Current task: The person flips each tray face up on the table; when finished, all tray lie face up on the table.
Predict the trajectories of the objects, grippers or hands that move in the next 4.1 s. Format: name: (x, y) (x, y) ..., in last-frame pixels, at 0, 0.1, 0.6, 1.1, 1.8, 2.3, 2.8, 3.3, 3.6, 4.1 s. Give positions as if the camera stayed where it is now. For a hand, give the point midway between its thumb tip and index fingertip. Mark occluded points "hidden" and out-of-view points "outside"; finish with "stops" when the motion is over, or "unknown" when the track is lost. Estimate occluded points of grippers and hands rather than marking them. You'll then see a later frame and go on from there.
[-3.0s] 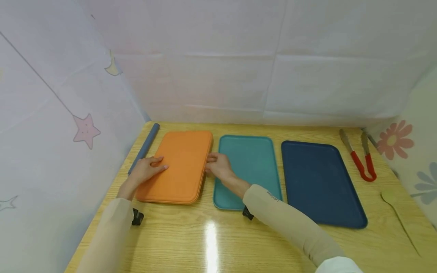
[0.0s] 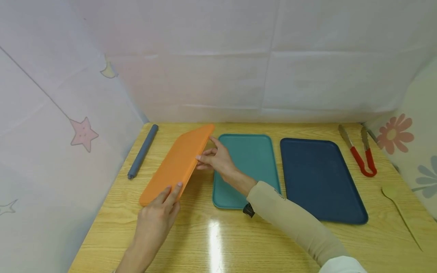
orange tray: (179, 163) (179, 163) (182, 158) (178, 164) (170, 170) (166, 172) (168, 176) (171, 182) (174, 182) (176, 173)
left hand: (173, 194) (172, 193) (167, 191) (156, 189) (131, 184) (118, 181) (123, 180) (131, 173) (137, 178) (143, 169)
right hand: (198, 146) (197, 145) (204, 141) (198, 158) (195, 166) (197, 167) (200, 170) (202, 168) (202, 165) (202, 159)

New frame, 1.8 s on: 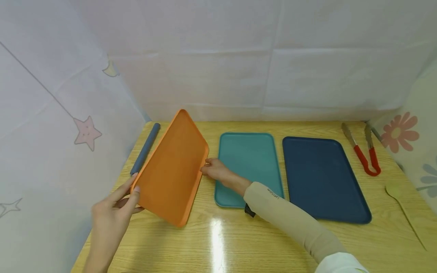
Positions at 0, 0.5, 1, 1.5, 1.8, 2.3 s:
orange tray: (172, 168) (168, 170) (170, 175) (173, 181) (176, 181) (178, 172)
left hand: (133, 183) (120, 180) (125, 179) (133, 171) (139, 176) (145, 167)
right hand: (197, 165) (199, 166) (202, 168) (205, 167) (204, 164) (204, 158)

